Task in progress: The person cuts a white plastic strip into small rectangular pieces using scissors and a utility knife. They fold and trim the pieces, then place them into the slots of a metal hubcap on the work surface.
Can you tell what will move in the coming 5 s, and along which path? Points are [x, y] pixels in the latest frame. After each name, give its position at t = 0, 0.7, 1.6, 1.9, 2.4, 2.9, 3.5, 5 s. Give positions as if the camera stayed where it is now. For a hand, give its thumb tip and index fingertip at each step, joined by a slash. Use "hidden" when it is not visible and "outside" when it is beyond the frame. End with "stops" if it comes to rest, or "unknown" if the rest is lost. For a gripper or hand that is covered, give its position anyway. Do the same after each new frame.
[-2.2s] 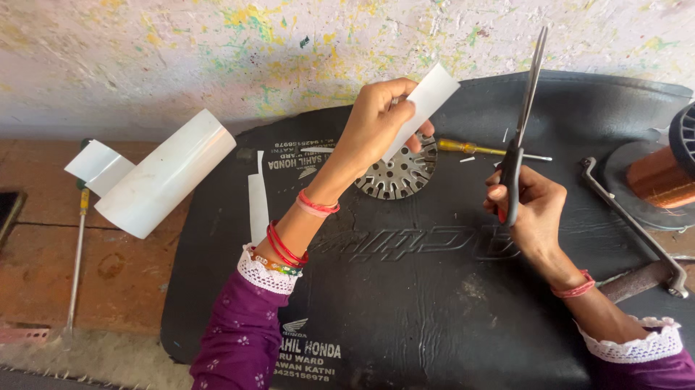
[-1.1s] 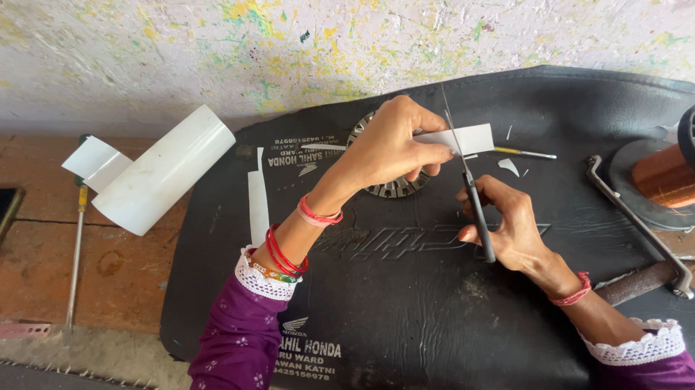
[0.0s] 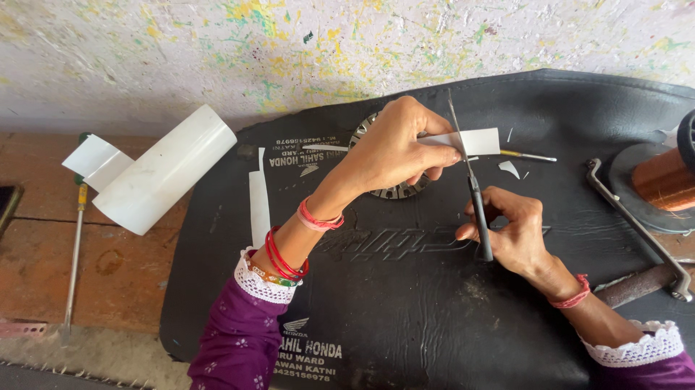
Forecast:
scissors with black and red handles: [471, 177] [473, 180] [526, 136] [526, 146] [497, 160] [491, 157] stops
short wide white plastic strip: [451, 143] [461, 155] [415, 207] [399, 222] [366, 209] stops
small white plastic square: hidden hidden [468, 190] [468, 190] [474, 190] [479, 198] [453, 203] [445, 203]
left hand: [456, 155]/[461, 159] [459, 170]/[461, 176] [400, 190]/[402, 189] [407, 212]/[408, 195] [473, 207]/[456, 192] [477, 211]/[462, 194] [449, 220]/[452, 202] [437, 210]/[434, 208]
right hand: [453, 234]/[473, 212] [452, 235]/[474, 213] [510, 178]/[541, 166] [526, 188]/[556, 164] [518, 182]/[527, 160] [495, 190]/[495, 177] [467, 212]/[467, 205] [455, 210]/[453, 206]

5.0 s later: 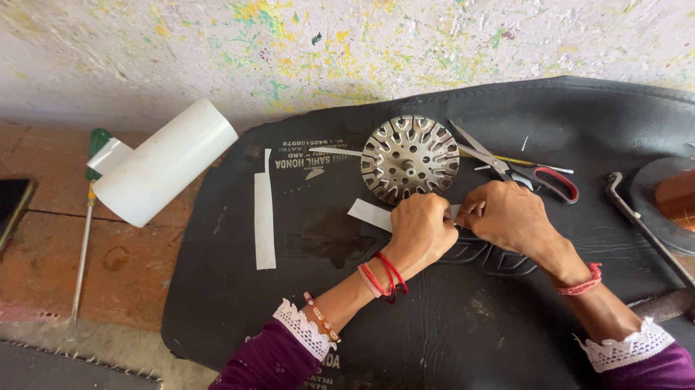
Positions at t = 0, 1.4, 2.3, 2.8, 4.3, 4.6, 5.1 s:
small white plastic square: [454, 212] [472, 179] [461, 187] [459, 187] [447, 224] stops
left hand: [446, 219]/[443, 217] [451, 203]/[447, 186] [450, 190]/[456, 185] [449, 195]/[453, 185] [435, 221]/[433, 221] [440, 223]/[437, 221] [433, 223]/[431, 228]
right hand: [464, 220]/[462, 216] [477, 194]/[484, 172] [474, 190]/[471, 189] [466, 196]/[463, 193] [454, 226]/[450, 210] [453, 226]/[452, 211] [462, 226]/[450, 214]

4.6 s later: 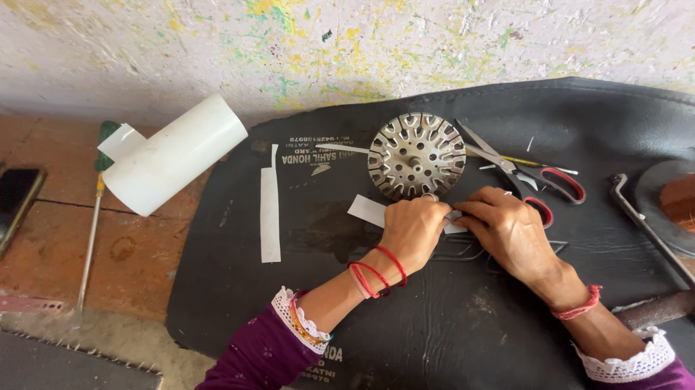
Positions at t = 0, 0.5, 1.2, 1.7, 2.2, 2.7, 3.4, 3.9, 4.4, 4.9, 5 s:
left hand: [447, 220]/[444, 217] [440, 219]/[438, 224] [440, 226]/[442, 222] [447, 218]/[442, 222] [442, 220]/[448, 213] [451, 218]/[455, 205] [446, 218]/[449, 213] [446, 219]/[446, 217] [449, 227]/[446, 226] [448, 233]/[447, 224] [448, 233]/[444, 229]
right hand: [460, 222]/[460, 207] [469, 222]/[458, 210] [471, 230]/[461, 215] [467, 222]/[461, 210] [471, 215]/[466, 207] [472, 218]/[469, 209] [466, 233]/[465, 204] [464, 233]/[462, 206] [476, 230]/[466, 212] stops

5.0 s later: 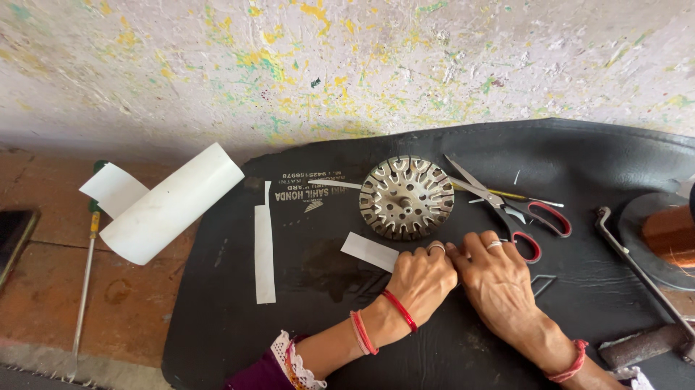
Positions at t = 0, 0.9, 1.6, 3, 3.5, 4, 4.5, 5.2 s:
scissors with black and red handles: [497, 203] [497, 203] [497, 203] [525, 245] [568, 238] [521, 257] stops
small yellow-handled screwdriver: [508, 195] [508, 195] [508, 195] [498, 205] [549, 163] [538, 178] [519, 239] [556, 278]
left hand: [437, 269]/[434, 265] [434, 269]/[428, 278] [454, 266]/[440, 256] [444, 263]/[454, 253] [448, 261]/[458, 254] [448, 262]/[456, 256] [439, 265]/[445, 265] [438, 281]/[448, 262]
right hand: [463, 264]/[452, 245] [459, 266]/[447, 245] [517, 214]/[519, 202] [524, 220]/[516, 199] [580, 191]/[584, 201] [579, 200]/[586, 199] [545, 201]/[537, 208] [487, 258]/[488, 251]

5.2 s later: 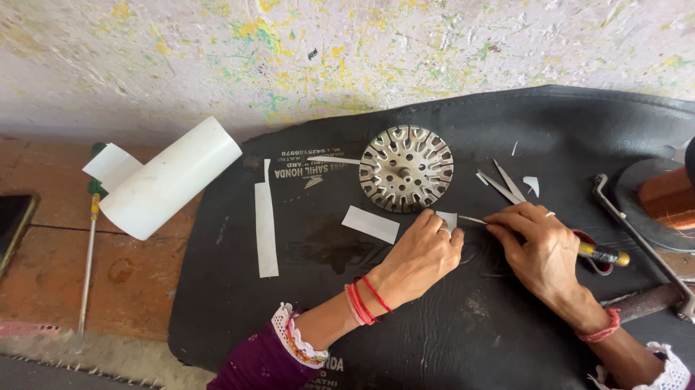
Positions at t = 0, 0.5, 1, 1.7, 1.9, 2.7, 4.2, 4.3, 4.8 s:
small yellow-handled screwdriver: [559, 244] [561, 244] [565, 248] [553, 241] [553, 244] [557, 251] [589, 245] [603, 230] [598, 228]
right hand: [491, 226]/[492, 219] [494, 226]/[491, 218] [491, 226]/[492, 221] [483, 238]/[464, 218] [482, 242]/[462, 220] [487, 231]/[462, 221] [513, 188]/[513, 184] [537, 180]/[533, 172] [514, 204]/[523, 194]

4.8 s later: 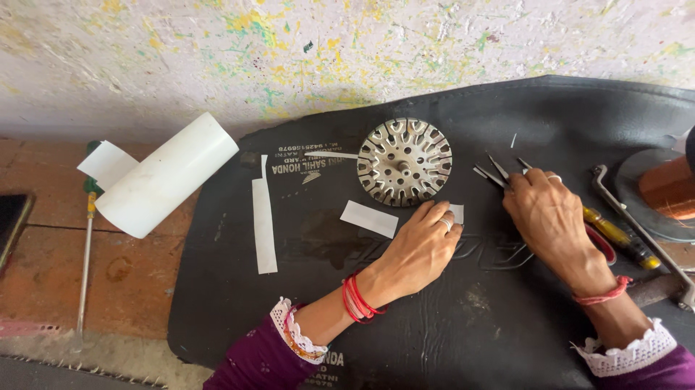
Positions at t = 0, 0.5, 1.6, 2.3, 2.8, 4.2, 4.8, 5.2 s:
scissors with black and red handles: [510, 188] [531, 185] [559, 217] [564, 220] [563, 221] [553, 221] stops
small white plastic square: [455, 213] [456, 213] [456, 211] [457, 209] [460, 214] [457, 231] [458, 231] [463, 230]
left hand: [450, 243]/[456, 223] [451, 243]/[455, 228] [456, 242]/[459, 220] [448, 239]/[463, 213] [465, 234]/[466, 213] [457, 223]/[458, 221] [452, 227]/[456, 227] [461, 228]/[460, 220]
right hand: [508, 194]/[517, 184] [543, 184]/[542, 180] [485, 209]/[500, 202] [484, 212]/[499, 200] [485, 212]/[503, 190] [470, 226]/[465, 219] [468, 229]/[466, 219] [472, 226]/[471, 216]

